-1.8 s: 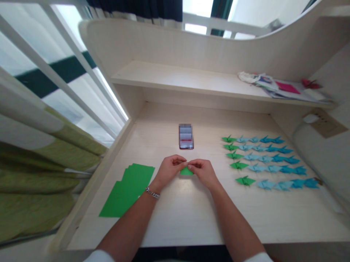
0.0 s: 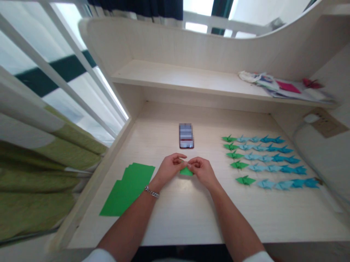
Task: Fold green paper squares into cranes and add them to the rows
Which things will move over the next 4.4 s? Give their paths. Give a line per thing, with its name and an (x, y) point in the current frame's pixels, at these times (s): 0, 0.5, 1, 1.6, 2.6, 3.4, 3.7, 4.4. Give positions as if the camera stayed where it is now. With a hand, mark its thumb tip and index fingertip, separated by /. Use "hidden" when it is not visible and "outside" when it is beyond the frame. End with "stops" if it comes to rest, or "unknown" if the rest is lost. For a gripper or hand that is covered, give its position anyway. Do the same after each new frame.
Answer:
folded green origami paper: (186, 171) (187, 170) (186, 173) (185, 167) (179, 163) (192, 163) (191, 159) (188, 160)
left hand: (187, 164)/(187, 158) (186, 163)/(187, 158) (187, 165)/(185, 161) (184, 160)/(179, 156) (179, 156)/(174, 153) (184, 164)/(185, 166) (187, 164)/(188, 159) (189, 165)/(188, 159)
right hand: (188, 167)/(189, 165) (189, 167)/(189, 163) (188, 167)/(189, 171) (190, 165)/(189, 169) (195, 165)/(194, 167) (197, 160)/(197, 164) (196, 158)/(195, 160) (190, 161)/(190, 164)

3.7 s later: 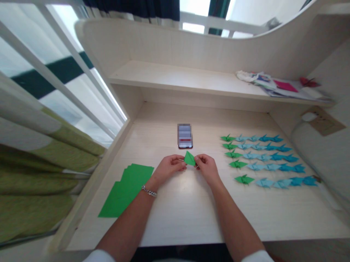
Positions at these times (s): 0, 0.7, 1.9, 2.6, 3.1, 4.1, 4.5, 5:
folded green origami paper: (190, 159) (187, 160) (186, 168) (187, 167) (188, 167) (187, 169) stops
left hand: (186, 164)/(186, 159) (188, 165)/(186, 159) (188, 167)/(187, 165) (186, 167)/(188, 166) (186, 167)/(188, 167) (188, 164)/(188, 164) stops
right hand: (195, 158)/(194, 161) (189, 162)/(188, 164) (191, 167)/(190, 163) (192, 165)/(192, 161) (194, 162)/(191, 162) (190, 165)/(190, 167) (189, 166)/(189, 167) (188, 167)/(187, 169)

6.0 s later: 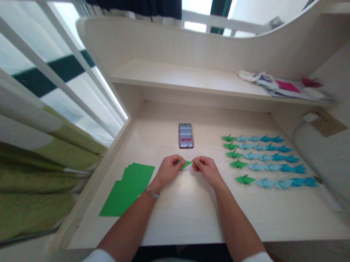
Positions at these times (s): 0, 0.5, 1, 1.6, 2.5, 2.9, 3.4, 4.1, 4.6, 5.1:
folded green origami paper: (185, 164) (185, 166) (187, 168) (186, 176) (190, 164) (186, 161) stops
left hand: (186, 162)/(185, 165) (187, 164)/(187, 167) (186, 165)/(185, 168) (187, 170)/(190, 173) (189, 166)/(192, 162) (185, 159)/(183, 163) (186, 158)/(185, 161) (188, 161)/(187, 163) (188, 162)/(187, 160) (184, 158)/(185, 160)
right hand: (194, 160)/(192, 163) (191, 165)/(190, 167) (198, 169)/(195, 170) (190, 168)/(191, 170) (195, 158)/(193, 161) (182, 169)/(189, 154) (191, 159)/(188, 159) (192, 159)/(193, 159) stops

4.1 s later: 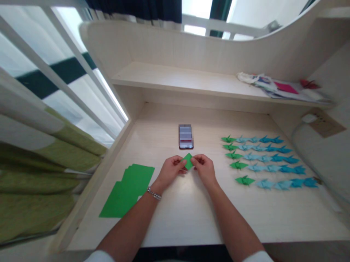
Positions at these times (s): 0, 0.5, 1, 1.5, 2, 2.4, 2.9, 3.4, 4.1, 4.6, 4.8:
left hand: (188, 162)/(187, 163) (188, 162)/(187, 161) (185, 159)/(185, 160) (184, 158)/(184, 160) (187, 164)/(187, 161) (186, 162)/(186, 157) (187, 166)/(189, 155) (187, 166)/(189, 157) (185, 163)/(186, 157) (188, 163)/(189, 159) (191, 167)/(191, 158)
right hand: (192, 159)/(193, 159) (195, 161)/(191, 158) (194, 161)/(191, 159) (193, 163)/(189, 162) (192, 163)/(189, 162) (190, 162)/(188, 163) (191, 162)/(189, 161) (192, 159)/(186, 160) (198, 157)/(183, 164) (190, 163)/(190, 161) (192, 163)/(190, 163)

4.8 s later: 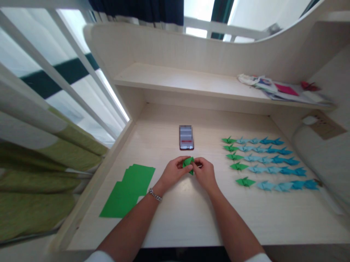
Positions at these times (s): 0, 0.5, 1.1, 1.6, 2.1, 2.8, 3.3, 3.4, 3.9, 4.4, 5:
left hand: (192, 167)/(192, 159) (186, 161)/(187, 156) (186, 161)/(188, 158) (186, 168)/(190, 158) (189, 168)/(191, 160) (189, 167)/(190, 170) (189, 172)/(189, 175) (189, 172)/(189, 175) (188, 166)/(190, 167) (189, 165)/(190, 160) (187, 162)/(190, 160)

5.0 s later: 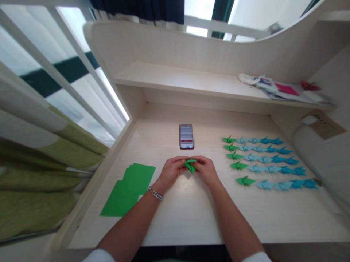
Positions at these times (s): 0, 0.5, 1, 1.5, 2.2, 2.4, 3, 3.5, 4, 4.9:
folded green origami paper: (190, 165) (189, 166) (191, 166) (192, 165) (190, 167) (190, 169) (189, 169) (189, 171) (189, 175) (189, 176)
left hand: (187, 161)/(190, 159) (190, 166)/(190, 159) (189, 163)/(190, 160) (190, 164)/(191, 161) (190, 165)/(190, 162) (190, 166)/(190, 164) (190, 167)/(189, 165) (190, 166)/(190, 167) (191, 173)/(190, 176) (191, 173)/(189, 176)

